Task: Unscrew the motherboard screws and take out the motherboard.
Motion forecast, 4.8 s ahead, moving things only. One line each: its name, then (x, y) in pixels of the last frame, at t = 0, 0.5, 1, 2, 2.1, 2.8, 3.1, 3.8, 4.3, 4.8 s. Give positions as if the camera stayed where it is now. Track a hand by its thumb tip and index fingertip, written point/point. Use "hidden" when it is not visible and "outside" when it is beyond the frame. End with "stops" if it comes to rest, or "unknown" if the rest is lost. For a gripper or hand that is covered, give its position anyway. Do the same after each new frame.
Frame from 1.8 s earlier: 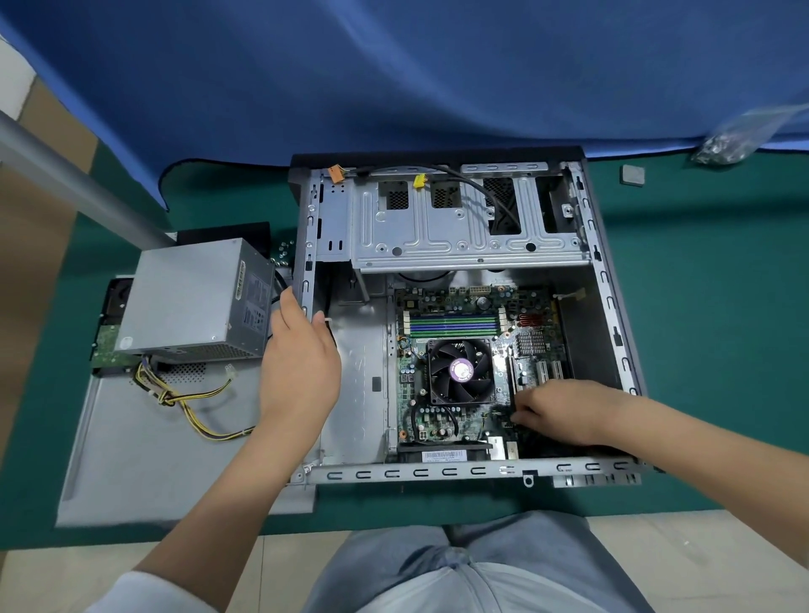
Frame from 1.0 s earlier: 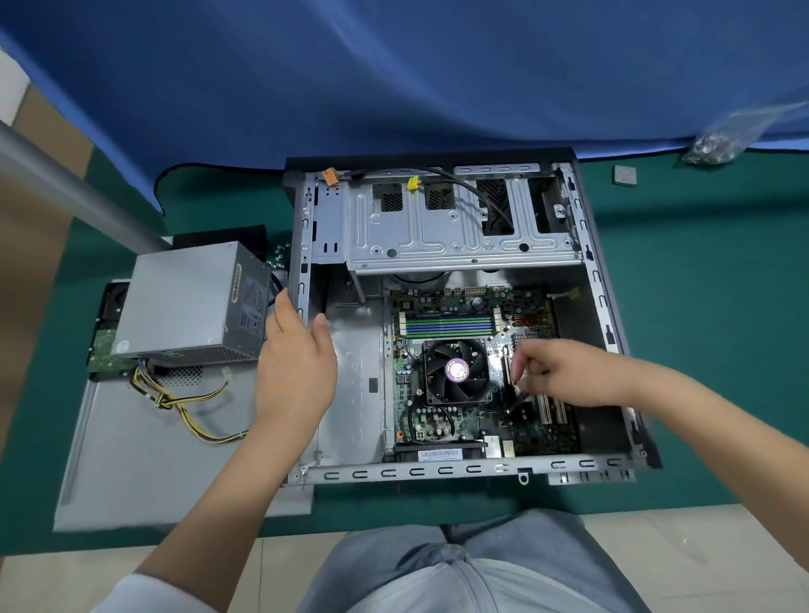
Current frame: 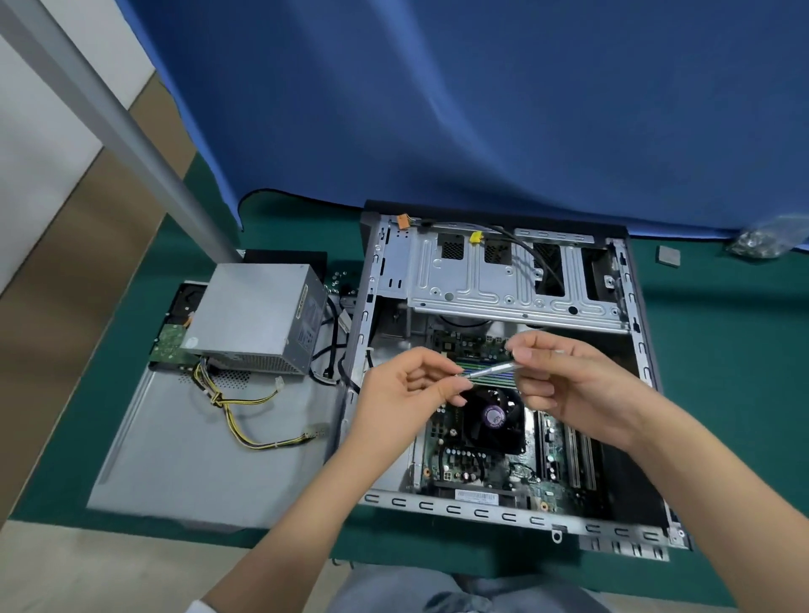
small silver screwdriver: (493, 369) (484, 251) (466, 278) (479, 290) (481, 300) (479, 369) hidden hidden hidden hidden
left hand: (468, 384)/(464, 373) (362, 269)/(360, 268) (332, 268)/(341, 264) (370, 303)/(358, 281) (369, 300)/(355, 281) (368, 303)/(355, 292) (368, 311)/(353, 335) (369, 321)/(351, 348) (366, 317)/(349, 346) (366, 316)/(349, 339)
right hand: (510, 356)/(505, 355) (462, 244)/(451, 253) (448, 268)/(437, 274) (471, 298)/(469, 288) (474, 303)/(477, 298) (466, 360)/(457, 346) (417, 390)/(425, 378) (441, 391)/(431, 374) (434, 390)/(432, 381) (427, 386)/(431, 378)

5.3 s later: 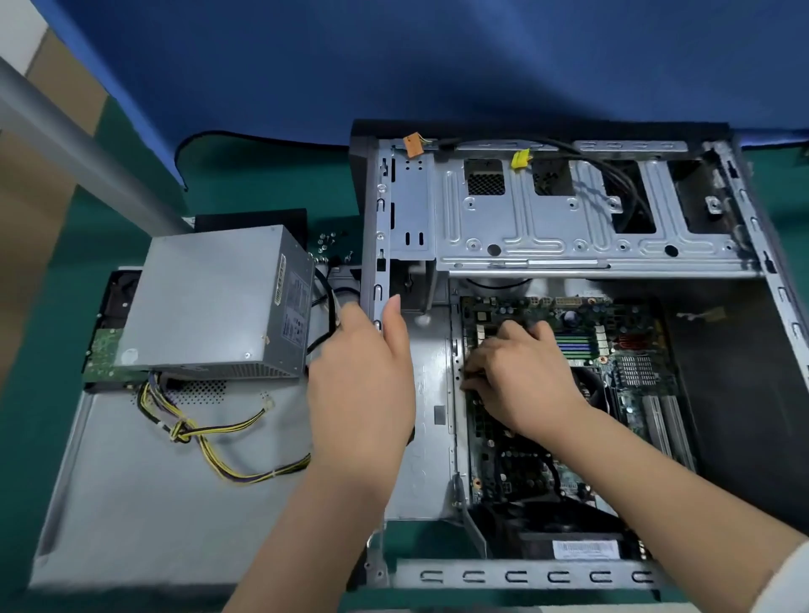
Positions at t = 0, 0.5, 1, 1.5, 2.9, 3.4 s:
left hand: (391, 296)/(371, 335) (390, 294)/(364, 336) (386, 291)/(363, 333) (388, 293)/(365, 334) (443, 410)/(447, 388) (461, 386)/(456, 407)
right hand: (465, 376)/(470, 369) (476, 376)/(487, 376) (471, 366)/(484, 371) (469, 369)/(474, 368) (467, 362)/(478, 358) (463, 361)/(474, 360)

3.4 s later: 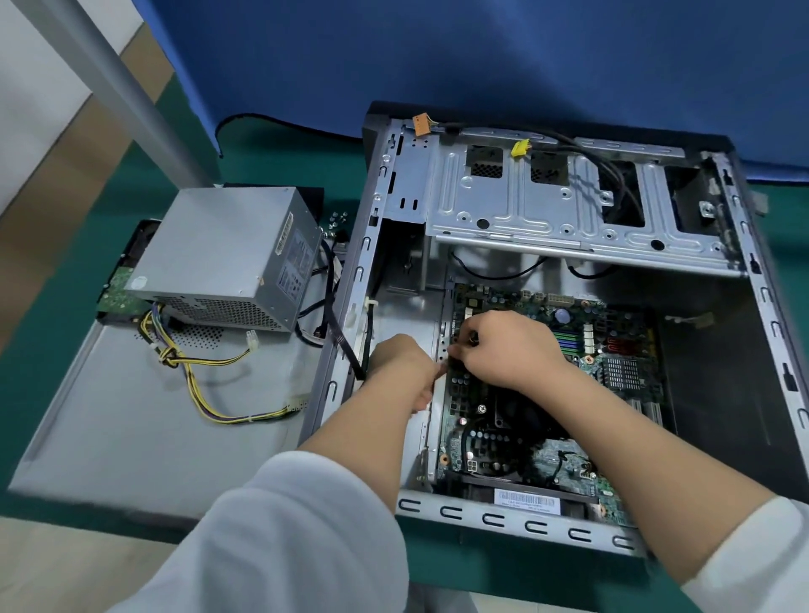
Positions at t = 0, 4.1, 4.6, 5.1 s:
small silver screwdriver: hidden hidden (478, 329) (540, 315)
right hand: (447, 340)/(460, 343) (460, 342)/(467, 356) (454, 327)/(467, 342) (522, 313)/(548, 336)

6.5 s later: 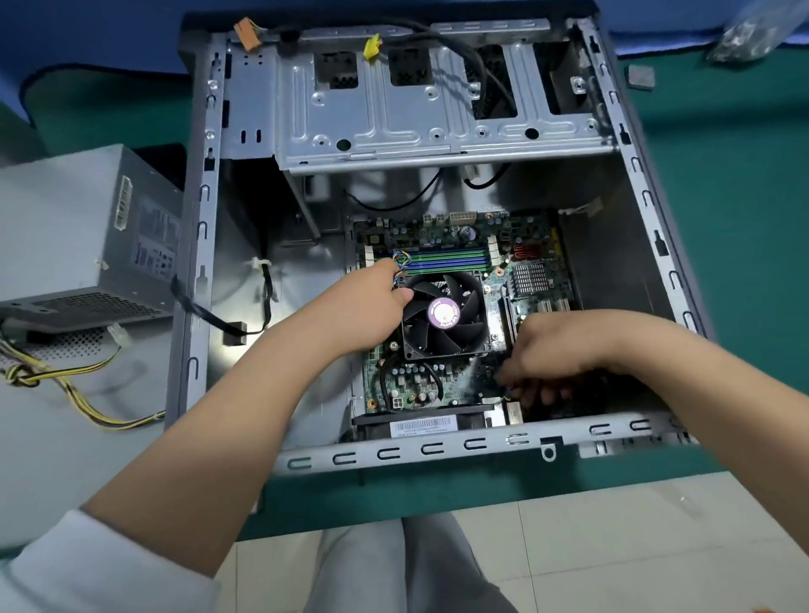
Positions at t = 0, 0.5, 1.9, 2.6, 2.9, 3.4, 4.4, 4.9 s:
left hand: (411, 283)/(401, 281) (472, 370)/(423, 232) (461, 365)/(439, 257) (460, 364)/(437, 254) (461, 365)/(438, 255) (460, 365)/(437, 253) (459, 362)/(438, 255) (459, 365)/(438, 263)
right hand: (498, 377)/(513, 398) (519, 370)/(523, 383) (510, 375)/(523, 382) (506, 375)/(520, 380) (504, 373)/(517, 374) (516, 363)/(522, 371) (510, 368)/(513, 377) (511, 378)/(516, 384)

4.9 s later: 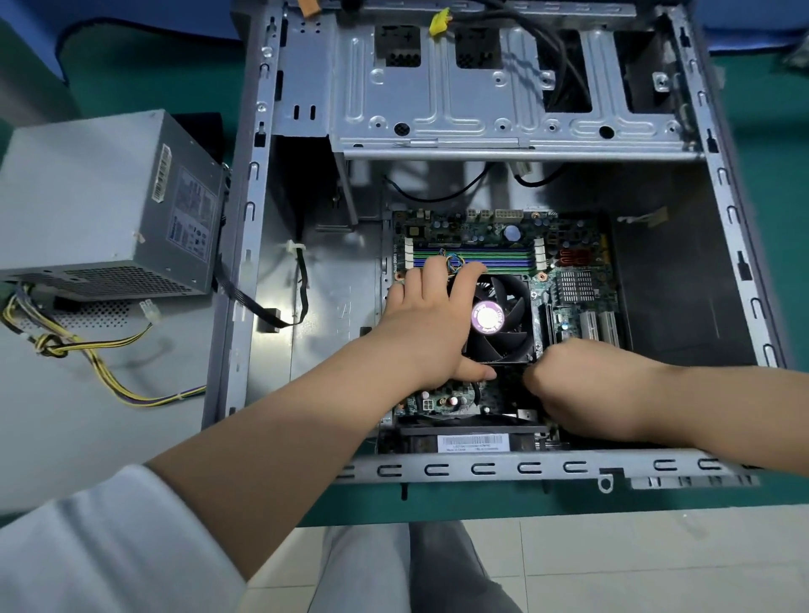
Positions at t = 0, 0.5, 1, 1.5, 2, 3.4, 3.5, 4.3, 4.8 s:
left hand: (496, 373)/(481, 263) (494, 366)/(480, 260) (491, 366)/(480, 262) (509, 367)/(526, 239) (504, 363)/(516, 249) (504, 359)/(520, 245) (505, 360)/(519, 245) (450, 365)/(436, 335) (399, 374)/(396, 349)
right hand: (548, 391)/(552, 398) (543, 387)/(549, 390) (541, 382)/(549, 389) (558, 373)/(555, 392) (552, 383)/(562, 392) (554, 387)/(574, 393) (553, 385)/(572, 392) (512, 403)/(477, 365) (468, 381)/(441, 385)

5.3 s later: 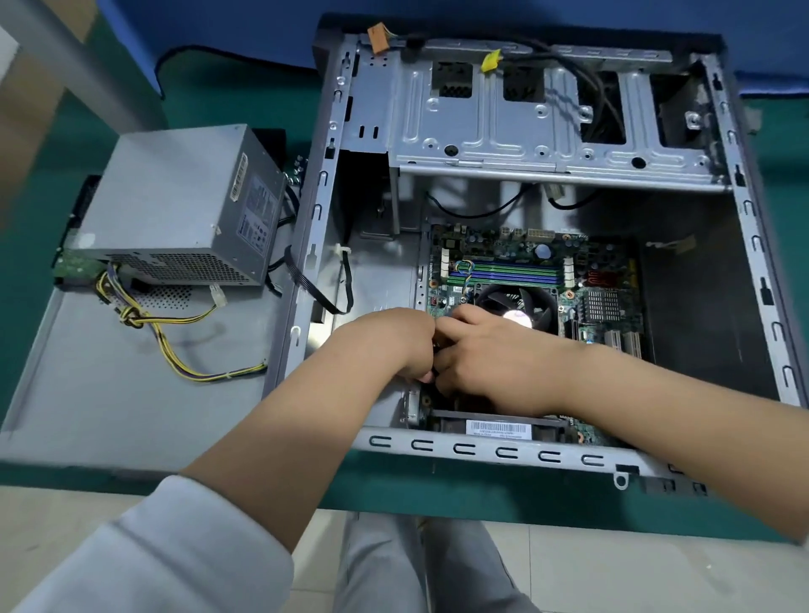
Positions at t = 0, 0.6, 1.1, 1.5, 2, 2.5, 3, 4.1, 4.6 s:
right hand: (459, 379)/(447, 395) (463, 379)/(455, 395) (462, 378)/(463, 392) (464, 375)/(463, 392) (464, 383)/(469, 391) (464, 383)/(467, 396) (459, 381)/(457, 389) (460, 379)/(462, 390) (459, 378)/(455, 394)

